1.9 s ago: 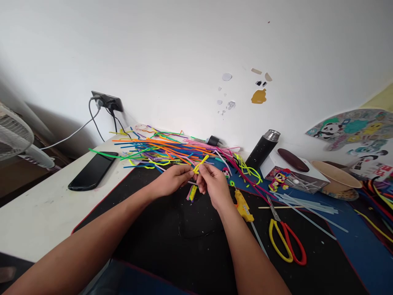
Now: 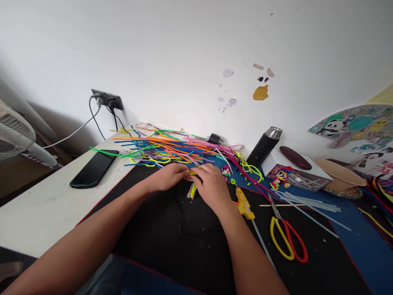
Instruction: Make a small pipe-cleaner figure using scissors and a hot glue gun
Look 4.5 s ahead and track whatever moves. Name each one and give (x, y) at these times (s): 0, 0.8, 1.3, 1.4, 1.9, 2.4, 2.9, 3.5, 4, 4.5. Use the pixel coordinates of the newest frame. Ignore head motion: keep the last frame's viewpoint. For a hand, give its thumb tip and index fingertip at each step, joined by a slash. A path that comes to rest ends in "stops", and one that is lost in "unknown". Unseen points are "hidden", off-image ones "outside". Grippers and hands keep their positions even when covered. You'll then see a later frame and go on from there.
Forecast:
yellow and pink pipe-cleaner figure: (193, 173) (191, 168) (193, 172) (192, 171) (190, 165) (191, 166) (189, 166) (187, 165) (186, 166) (191, 170)
left hand: (193, 170)/(187, 180) (196, 173)/(191, 178) (193, 165)/(192, 167) (193, 164)/(190, 168) (191, 159)/(187, 163) (193, 164)/(188, 166) (193, 164)/(188, 169) (190, 157)/(185, 161) (190, 157)/(184, 161) (196, 170)/(191, 175)
right hand: (192, 175)/(189, 171) (195, 170)/(191, 175) (192, 168)/(187, 175) (192, 167)/(188, 174) (193, 166)/(190, 173) (192, 168)/(189, 175) (190, 169)/(189, 176) (188, 174)/(186, 172) (190, 176)/(187, 177) (193, 168)/(192, 176)

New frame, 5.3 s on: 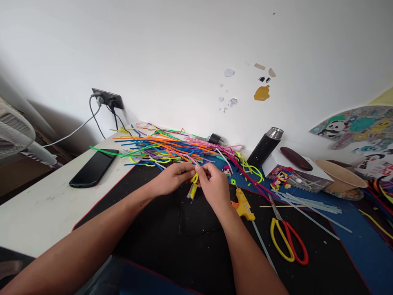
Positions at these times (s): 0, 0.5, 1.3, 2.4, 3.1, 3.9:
left hand: (201, 174)/(200, 180) (198, 177)/(205, 155) (201, 174)/(202, 171) (197, 171)/(191, 170) (194, 169)/(190, 178) (195, 167)/(188, 178)
right hand: (196, 166)/(198, 176) (195, 168)/(191, 171) (199, 165)/(200, 176) (195, 169)/(192, 176) (197, 166)/(194, 174) (201, 162)/(200, 173)

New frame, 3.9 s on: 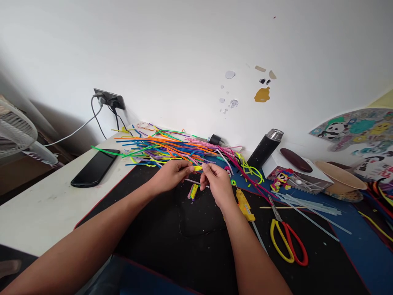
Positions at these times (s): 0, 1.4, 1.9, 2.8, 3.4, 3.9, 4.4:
right hand: (202, 162)/(201, 173) (196, 170)/(197, 173) (196, 170)/(198, 175) (194, 171)/(193, 176) (195, 167)/(192, 171) (197, 166)/(194, 172) (197, 165)/(195, 169)

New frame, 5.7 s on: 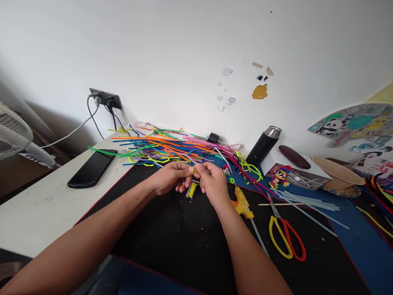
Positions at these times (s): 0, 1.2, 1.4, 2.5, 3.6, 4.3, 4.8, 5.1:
left hand: (198, 168)/(193, 180) (195, 166)/(186, 177) (198, 170)/(188, 180) (195, 172)/(187, 182) (193, 172)/(193, 176) (196, 173)/(192, 180) (192, 171)/(189, 178) (194, 171)/(195, 172)
right hand: (197, 162)/(196, 171) (201, 160)/(197, 164) (196, 162)/(195, 171) (198, 163)/(198, 175) stops

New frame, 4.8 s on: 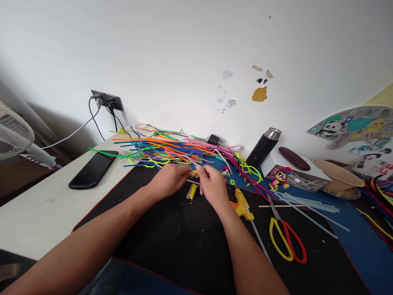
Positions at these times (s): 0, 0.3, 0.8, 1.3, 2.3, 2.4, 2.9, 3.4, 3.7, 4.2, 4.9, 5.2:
left hand: (193, 173)/(190, 180) (194, 172)/(196, 173) (193, 169)/(188, 179) (195, 168)/(188, 180) (199, 168)/(191, 180) (199, 169)/(191, 180) (200, 170)/(193, 181) (199, 167)/(192, 179) (199, 169)/(193, 179) (203, 175)/(195, 185) (203, 177)/(194, 187) (199, 173)/(192, 182)
right hand: (198, 165)/(198, 178) (198, 164)/(200, 179) (198, 163)/(198, 176) (200, 162)/(198, 170) (202, 160)/(200, 171) (202, 161)/(200, 171) (200, 162)/(198, 172) (200, 161)/(196, 172) stops

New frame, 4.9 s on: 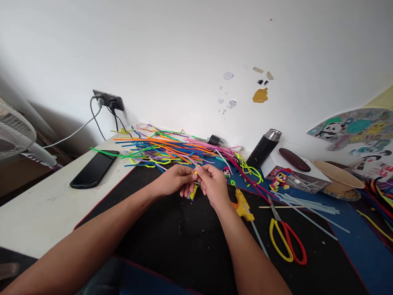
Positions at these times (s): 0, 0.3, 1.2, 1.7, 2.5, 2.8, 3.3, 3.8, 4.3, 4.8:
yellow and pink pipe-cleaner figure: (195, 172) (195, 168) (196, 168) (196, 166) (188, 165) (189, 165) (189, 167) (189, 168) (189, 165) (186, 166)
left hand: (204, 178)/(195, 187) (200, 173)/(193, 182) (198, 170)/(198, 165) (196, 169)/(200, 162) (196, 165)/(193, 168) (198, 170)/(196, 166) (193, 162)/(187, 168) (195, 166)/(189, 170) (193, 163)/(189, 166) (194, 166)/(192, 168)

